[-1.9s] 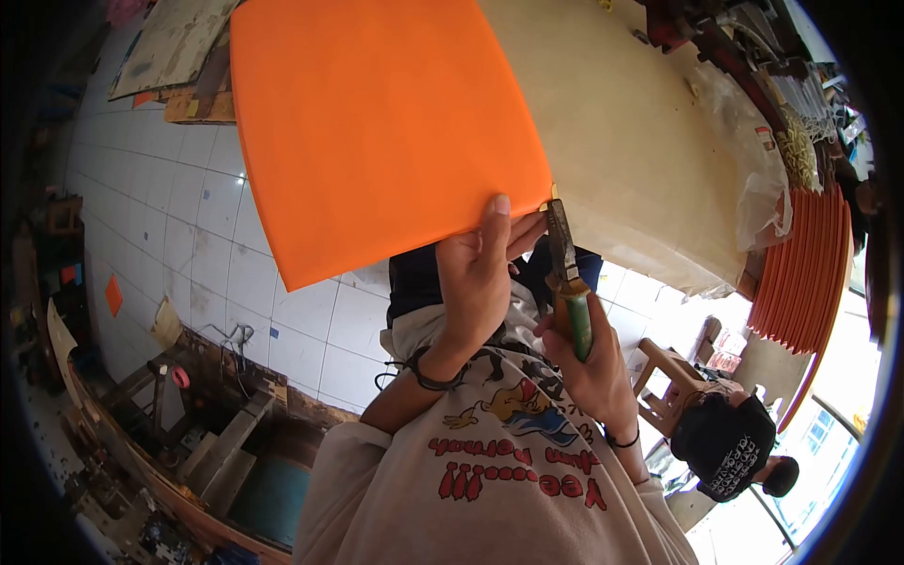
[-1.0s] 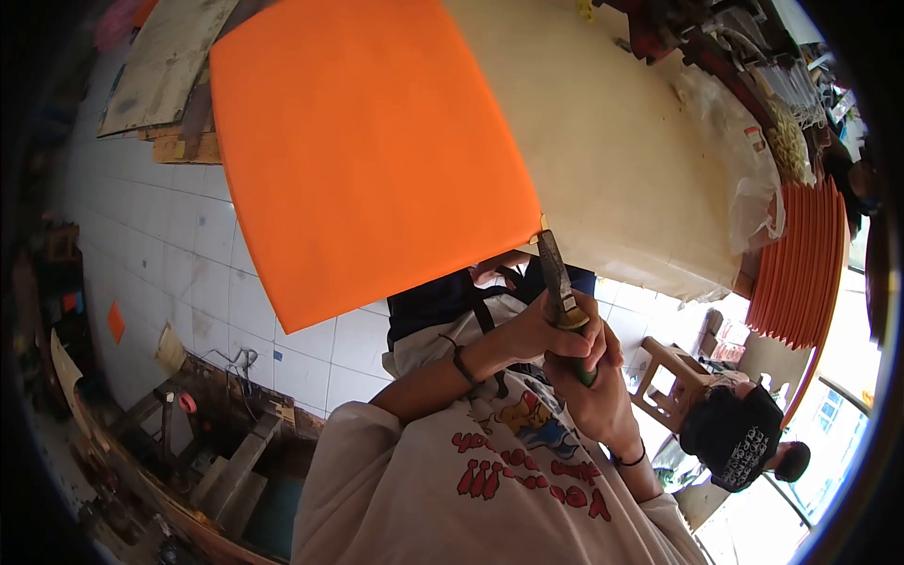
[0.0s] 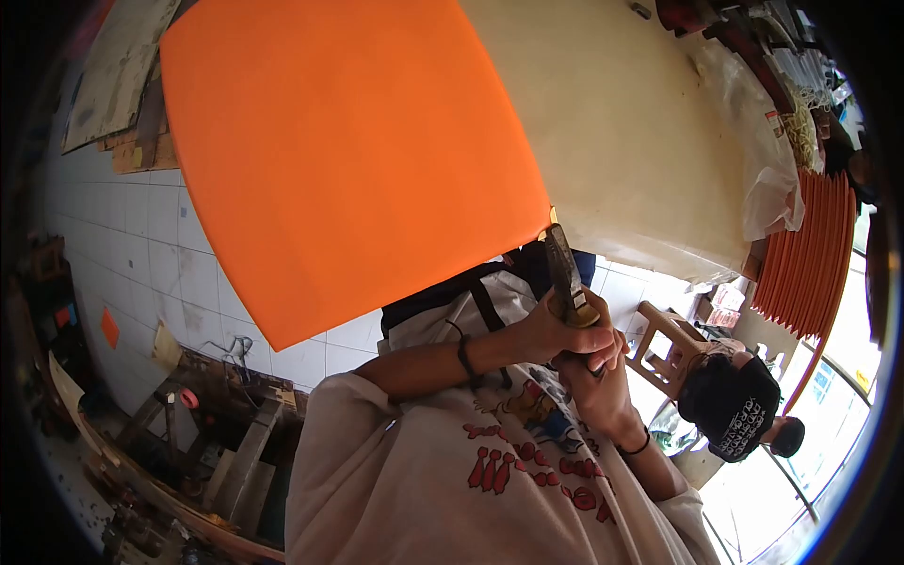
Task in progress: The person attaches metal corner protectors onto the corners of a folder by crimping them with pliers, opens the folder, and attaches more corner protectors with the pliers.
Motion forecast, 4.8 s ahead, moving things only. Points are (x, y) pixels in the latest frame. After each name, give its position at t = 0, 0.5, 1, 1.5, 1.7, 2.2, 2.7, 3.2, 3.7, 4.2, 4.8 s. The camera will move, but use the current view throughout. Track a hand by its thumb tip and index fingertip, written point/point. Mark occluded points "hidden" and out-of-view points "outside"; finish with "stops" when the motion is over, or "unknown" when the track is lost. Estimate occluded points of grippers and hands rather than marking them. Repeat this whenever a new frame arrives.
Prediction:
left hand: (608, 345)/(594, 349) (597, 347)/(609, 313) (510, 294)/(525, 250) (496, 258)/(525, 226) (495, 258)/(524, 228) unknown
right hand: (556, 358)/(558, 331) (562, 374)/(569, 311) (579, 387)/(566, 358) (584, 398)/(554, 344) (580, 400)/(549, 338) (579, 394)/(543, 341) (581, 392)/(543, 347) (569, 379)/(556, 365) (560, 363)/(557, 344) (565, 355)/(557, 341) (566, 365)/(562, 342)

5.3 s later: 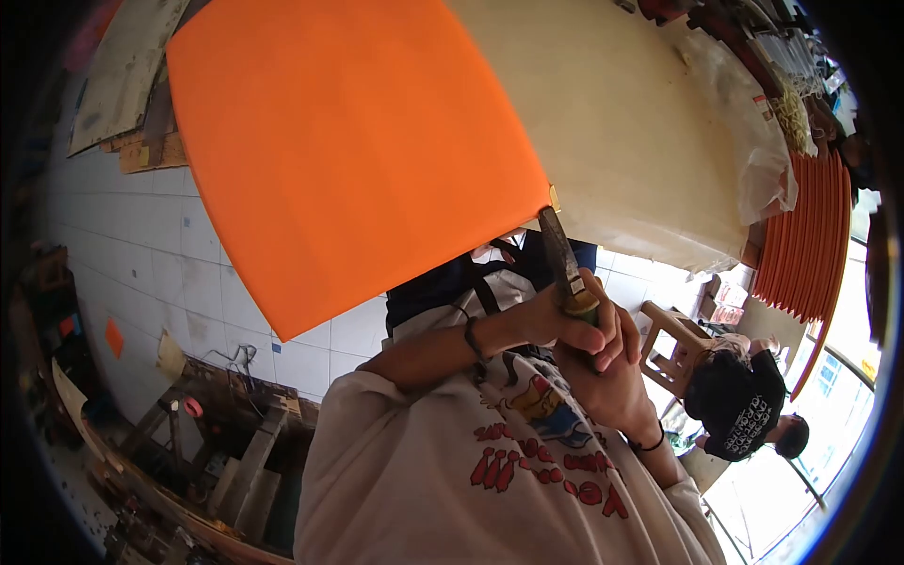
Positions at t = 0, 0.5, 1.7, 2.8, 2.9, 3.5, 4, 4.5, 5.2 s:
orange folder: (350, 144) (350, 144) (350, 144) (327, 90) (330, 84) (319, 68) (253, 87) (234, 116) (238, 127)
green-handled pliers: (571, 278) (570, 279) (571, 288) (708, 130) (713, 123) (722, 130) (717, 138) (685, 128) (677, 123)
left hand: (595, 351)/(588, 350) (599, 334)/(582, 345) (574, 340)/(563, 311) (544, 230)/(555, 180) (545, 228)/(555, 183) (550, 233)/(575, 229) (376, 280)/(413, 262) (294, 302)/(279, 286) (283, 326)/(282, 329)
right hand: (554, 358)/(566, 296) (553, 347)/(567, 289) (565, 346)/(567, 328) (676, 166)/(708, 137) (678, 157)/(710, 131) (680, 159)/(714, 133) (668, 165)/(714, 135) (660, 157)/(702, 126) (661, 153)/(699, 127)

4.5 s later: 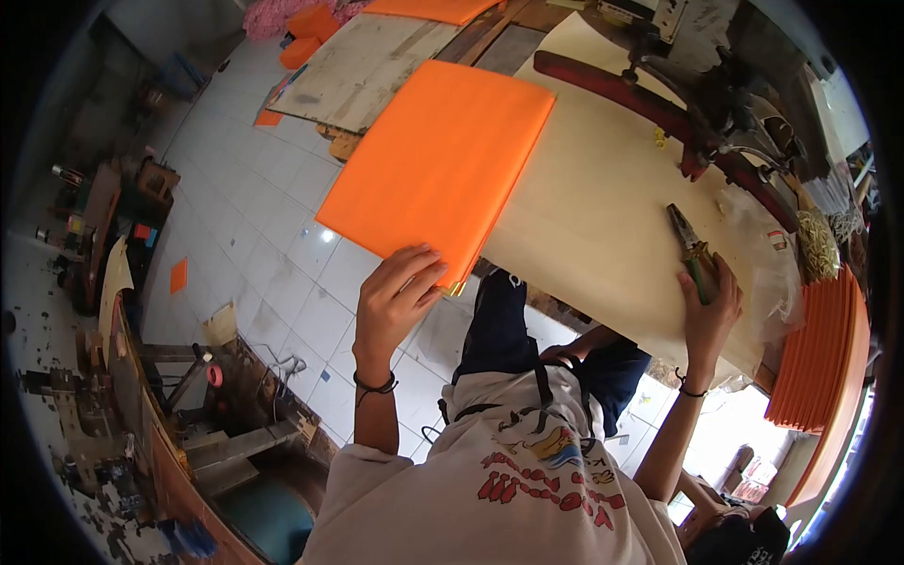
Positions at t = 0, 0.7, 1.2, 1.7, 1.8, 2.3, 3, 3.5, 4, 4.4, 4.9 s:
orange folder: (441, 169) (440, 178) (427, 189) (396, 163) (396, 164) (412, 170) (416, 178) (410, 186) (408, 172) (409, 170) (404, 136)
green-handled pliers: (694, 247) (690, 245) (698, 249) (718, 291) stops
left hand: (434, 287)/(442, 265) (418, 298)/(423, 294) (307, 299)/(303, 301) (226, 226)/(219, 233) (235, 229)/(225, 235) (288, 263)/(255, 269) (289, 270)/(267, 276) (289, 270)/(265, 274) (224, 232)/(215, 227) (223, 216)/(214, 208) (228, 109)/(215, 100)
right hand: (684, 275)/(717, 255) (686, 273)/(716, 255) (698, 271)/(723, 258) outside outside (515, 31)/(525, 14) (522, 39)/(532, 23) (531, 38)/(532, 27) (542, 36)/(553, 24) (545, 37)/(554, 22) (508, 20)/outside

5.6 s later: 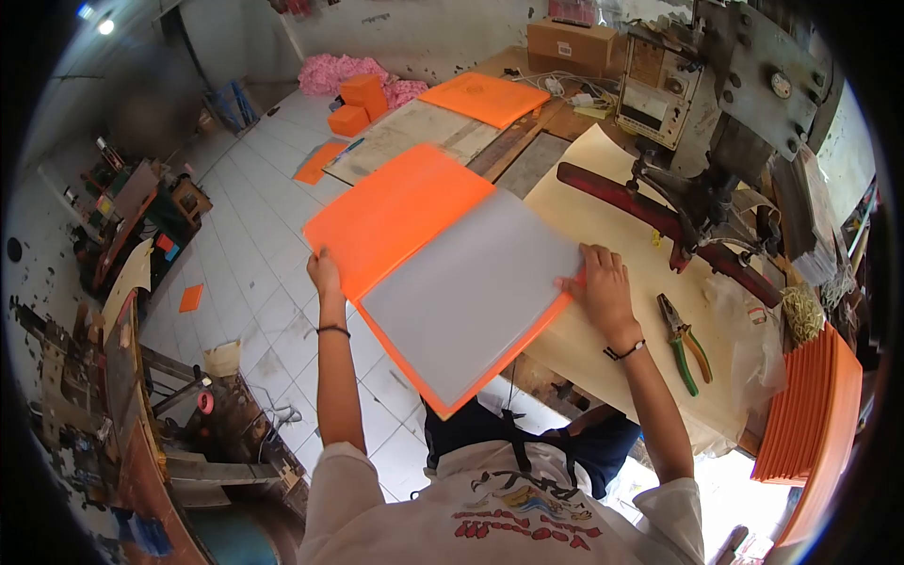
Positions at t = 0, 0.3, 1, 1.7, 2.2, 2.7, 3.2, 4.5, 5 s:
orange folder: (431, 254) (445, 284) (399, 289) (400, 303) (405, 300) (444, 280) (443, 294) (457, 273) (511, 258)
left hand: (323, 244)/(331, 244) (336, 320)/(344, 305) (409, 381)/(401, 364) (425, 389)/(412, 371) (436, 392)/(431, 380) (438, 398)/(427, 383) (359, 394)/(363, 370) (338, 242)/(357, 232) (407, 219)/(404, 217)
right hand: (562, 281)/(587, 243) (582, 266)/(600, 246) (400, 287)/(430, 224) (397, 250)/(413, 217) (417, 228)/(420, 216) (579, 232)/(568, 211) (568, 265)/(560, 249) (474, 403)/(474, 391) (514, 367)/(503, 368)

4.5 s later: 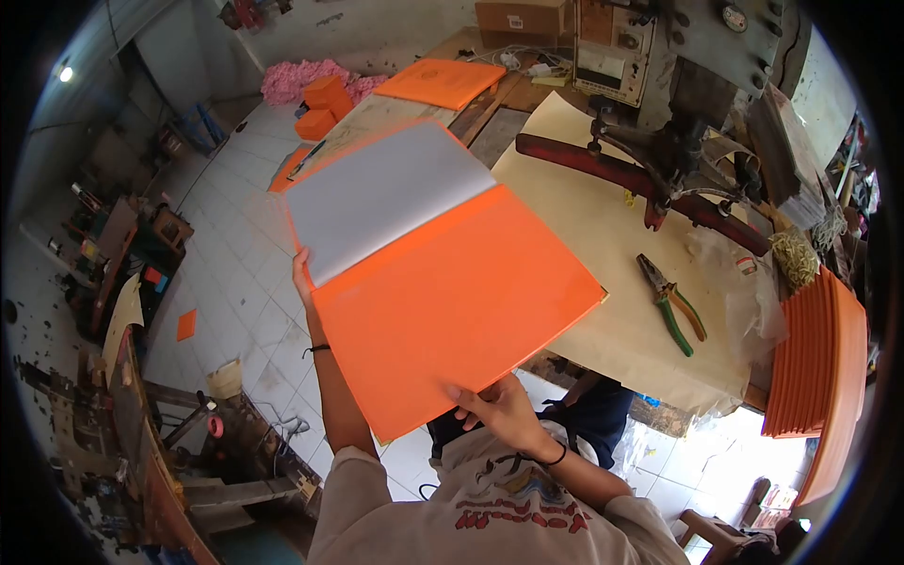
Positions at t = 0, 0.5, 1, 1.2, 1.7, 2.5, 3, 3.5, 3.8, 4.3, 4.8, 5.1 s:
orange folder: (421, 261) (476, 238) (485, 243) (480, 237) (502, 256) (506, 244) (494, 236) (487, 245) (481, 248) stops
green-handled pliers: (664, 291) (664, 291) (664, 291) (664, 291) (664, 291) (664, 291) (669, 288) (666, 291) (665, 288) (663, 287) (689, 321) (630, 389)
left hand: (304, 248)/(322, 235) (370, 215)/(368, 213) (401, 350)/(427, 355) (369, 343)/(395, 341) (463, 371)/(499, 360) (490, 339)/(505, 334) (508, 334)/(525, 335) (548, 326)/(567, 337) (537, 341)/(563, 346) (544, 342)/(569, 341) (546, 337)/(571, 339) (557, 341)/(570, 338)
right hand: (452, 390)/(454, 378) (490, 349)/(481, 351) (670, 315)/(685, 298) (685, 373)/(695, 358) unknown

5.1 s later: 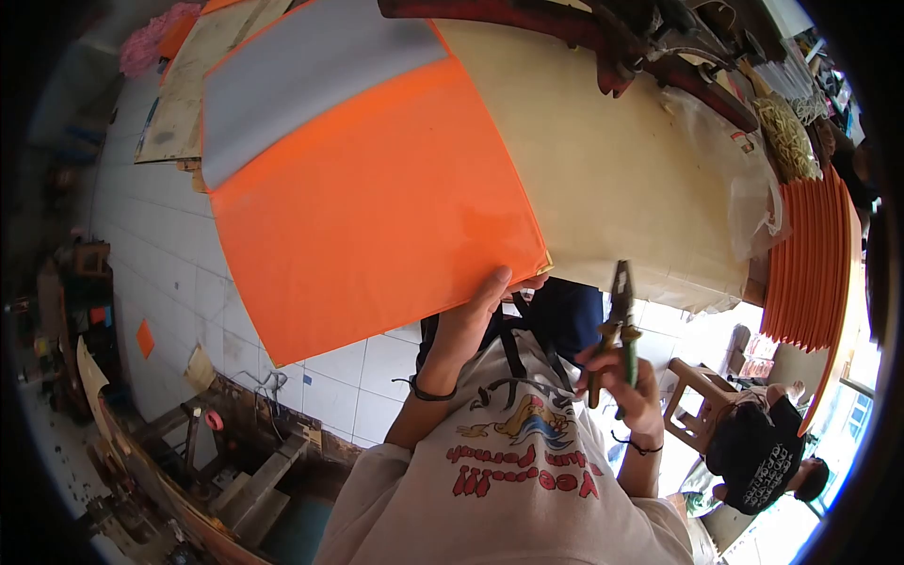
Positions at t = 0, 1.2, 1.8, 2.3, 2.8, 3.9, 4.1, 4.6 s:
orange folder: (353, 162) (350, 180) (358, 186) (358, 179) (361, 178) (375, 183) (380, 190) (365, 185)
green-handled pliers: (620, 325) (584, 356) (560, 339) (575, 345) (572, 341) (558, 330) stops
left hand: (503, 267)/(520, 252) (501, 263)/(524, 258) (502, 266)/(519, 248) (503, 263)/(518, 247) (503, 263)/(519, 247) (500, 270)/(501, 242) (503, 272)/(502, 244) (501, 267)/(513, 249)
right hand: (607, 382)/(588, 369) (568, 416)/(552, 373) (559, 407)/(540, 361) (566, 412)/(551, 366) (569, 408)/(551, 365) (566, 393)/(537, 348) stops

